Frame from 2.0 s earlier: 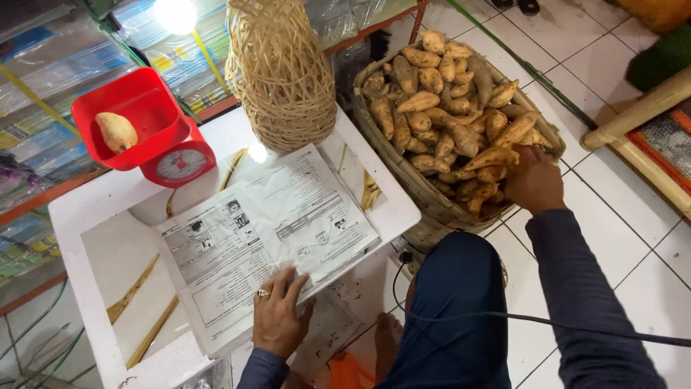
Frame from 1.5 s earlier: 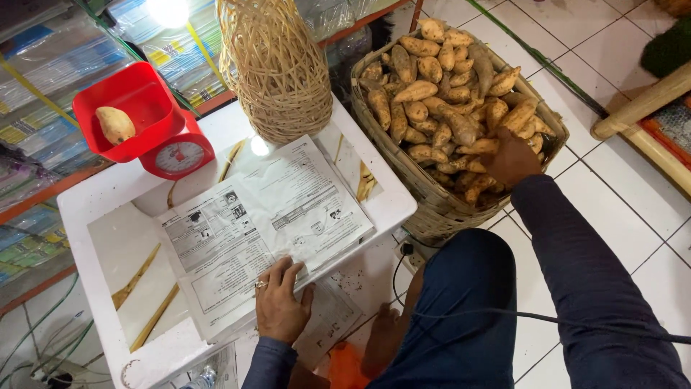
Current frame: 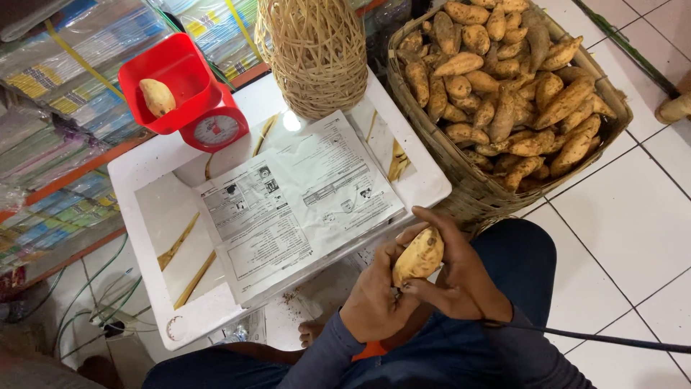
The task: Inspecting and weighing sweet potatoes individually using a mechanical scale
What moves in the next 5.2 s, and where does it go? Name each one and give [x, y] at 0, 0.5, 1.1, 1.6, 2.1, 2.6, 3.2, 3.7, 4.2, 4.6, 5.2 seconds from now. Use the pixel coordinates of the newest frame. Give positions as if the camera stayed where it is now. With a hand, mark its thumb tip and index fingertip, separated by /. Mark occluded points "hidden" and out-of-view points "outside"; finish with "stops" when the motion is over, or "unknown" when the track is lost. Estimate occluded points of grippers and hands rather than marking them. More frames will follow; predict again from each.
tapered pale orange sweet potato: [419, 257] [425, 273] [413, 284] [409, 279] [396, 275] [402, 287] [398, 282] [385, 246] [384, 254] [376, 254] [374, 226]
left hand: [420, 286]/[411, 246] [428, 295]/[414, 269] [422, 301]/[412, 278] [417, 303]/[409, 274] [405, 306]/[395, 264] [412, 303]/[404, 263] [413, 306]/[401, 262] [396, 278]/[383, 226] [375, 278]/[380, 214] [376, 282]/[382, 239] [369, 260]/[368, 209]
right hand: [408, 280]/[416, 210] [418, 271]/[421, 248] [430, 255]/[412, 257] [510, 202]/[458, 215] [454, 358]/[468, 340] [392, 301]/[391, 246] [407, 281]/[378, 254] [388, 252]/[369, 217] [394, 226]/[371, 232] [380, 230]/[367, 235] [374, 220]/[355, 184]

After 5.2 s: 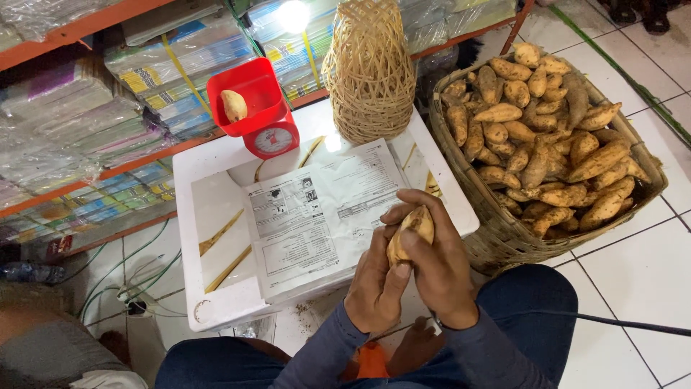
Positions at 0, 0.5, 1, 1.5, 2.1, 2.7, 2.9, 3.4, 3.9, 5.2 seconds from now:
tapered pale orange sweet potato: [411, 234] [413, 225] [418, 249] [414, 252] [416, 267] stops
left hand: [404, 262]/[407, 221] [398, 256]/[393, 209] [408, 275]/[407, 222] [423, 280]/[408, 231] [430, 299]/[423, 231] [428, 290]/[421, 223] [430, 294]/[423, 226] [430, 293]/[420, 230] [434, 290]/[417, 241] [429, 294]/[418, 228]
right hand: [415, 227]/[399, 196] [402, 226]/[399, 193] [457, 220]/[399, 213] [426, 255]/[402, 224] [447, 258]/[399, 253] [445, 262]/[405, 252] [445, 237]/[406, 256] [438, 247]/[401, 252] [434, 268]/[403, 255] [438, 242]/[407, 263]

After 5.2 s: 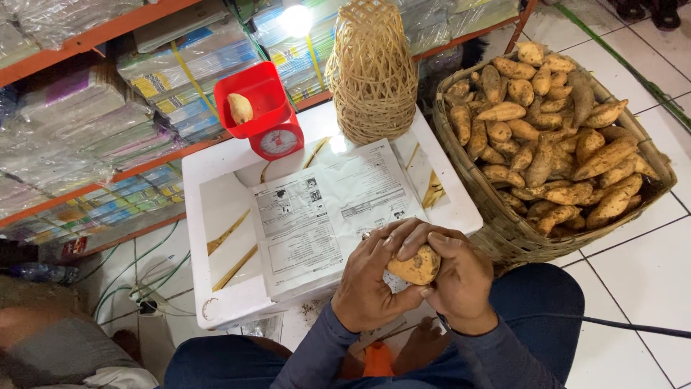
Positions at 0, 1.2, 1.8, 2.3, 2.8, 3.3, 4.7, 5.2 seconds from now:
tapered pale orange sweet potato: [415, 264] [407, 248] [411, 251] [410, 245] [412, 252] [412, 251] [402, 254] [400, 255]
left hand: [427, 289]/[416, 225] [415, 271]/[407, 233] [414, 273]/[415, 234] [406, 263]/[407, 221] [412, 273]/[402, 225] [412, 274]/[399, 226] [384, 290]/[414, 242] [396, 273]/[402, 230]
right hand: [436, 238]/[405, 258] [412, 239]/[399, 217] [419, 236]/[405, 218] [413, 236]/[406, 223] [448, 226]/[410, 227] [424, 231]/[400, 220] [395, 274]/[397, 228] [414, 234]/[384, 227]

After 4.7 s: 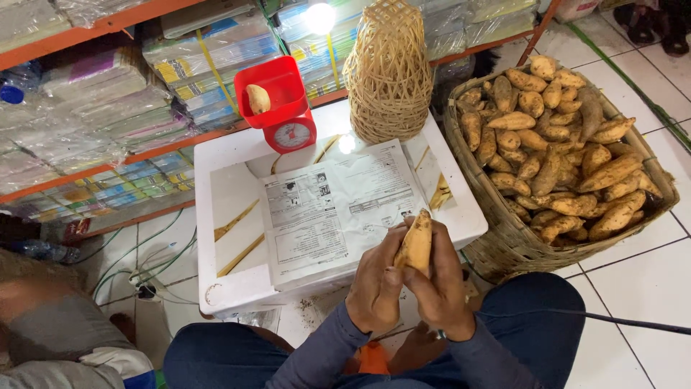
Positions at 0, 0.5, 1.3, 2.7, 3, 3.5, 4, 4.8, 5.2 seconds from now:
tapered pale orange sweet potato: [416, 244] [413, 245] [417, 246] [415, 249] [413, 243] [414, 245] [413, 250] [415, 256] [410, 259]
left hand: [400, 273]/[427, 233] [410, 261]/[415, 222] [427, 261]/[415, 232] [421, 265]/[425, 221] [419, 266]/[423, 235] [416, 264]/[422, 222] [411, 263]/[418, 224] [399, 248]/[423, 221] [403, 259]/[416, 230]
right hand: [407, 264]/[410, 221] [428, 226]/[398, 218] [418, 240]/[413, 215] [442, 224]/[403, 225] [417, 238]/[398, 224] [444, 220]/[407, 222] [436, 222]/[402, 227] [444, 217]/[406, 227] [431, 223]/[402, 230]

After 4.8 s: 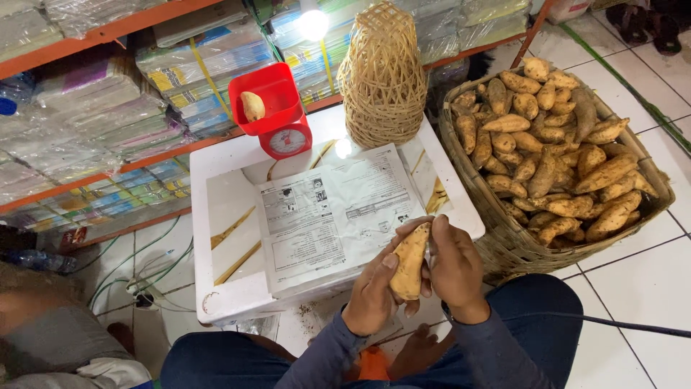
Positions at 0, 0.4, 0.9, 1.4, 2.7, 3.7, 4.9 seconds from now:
left hand: [394, 255]/[418, 226] [398, 265]/[411, 235] [387, 249]/[411, 237] [397, 254]/[409, 233] [410, 261]/[421, 245] [415, 267]/[407, 254] [410, 271]/[412, 252]
right hand: [438, 223]/[401, 232] [425, 229]/[397, 236] [418, 227]/[394, 223] [414, 239]/[396, 222] [414, 230]/[403, 217] [431, 231]/[408, 219] [446, 218]/[410, 228]

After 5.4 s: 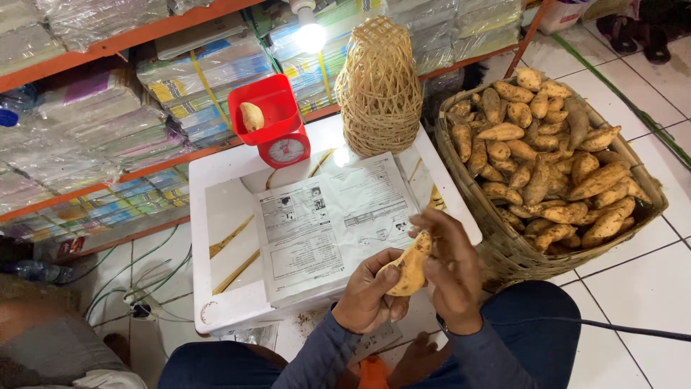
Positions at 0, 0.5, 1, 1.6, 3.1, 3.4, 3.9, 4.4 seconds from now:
tapered pale orange sweet potato: [408, 266] [414, 258] [409, 258] [416, 246] [427, 259] [423, 263] [424, 246] [422, 240]
left hand: [394, 271]/[412, 260] [420, 284]/[418, 263] [385, 262]/[420, 279] [398, 257]/[405, 234] [424, 283]/[405, 265] [417, 290]/[420, 256] [406, 275]/[414, 236] [418, 281]/[398, 252]
right hand: [432, 257]/[423, 221] [443, 233]/[408, 233] [430, 234]/[399, 230] [429, 237]/[406, 216] [466, 231]/[428, 244] [448, 238]/[408, 260] [427, 248]/[407, 225] [428, 245]/[416, 210]

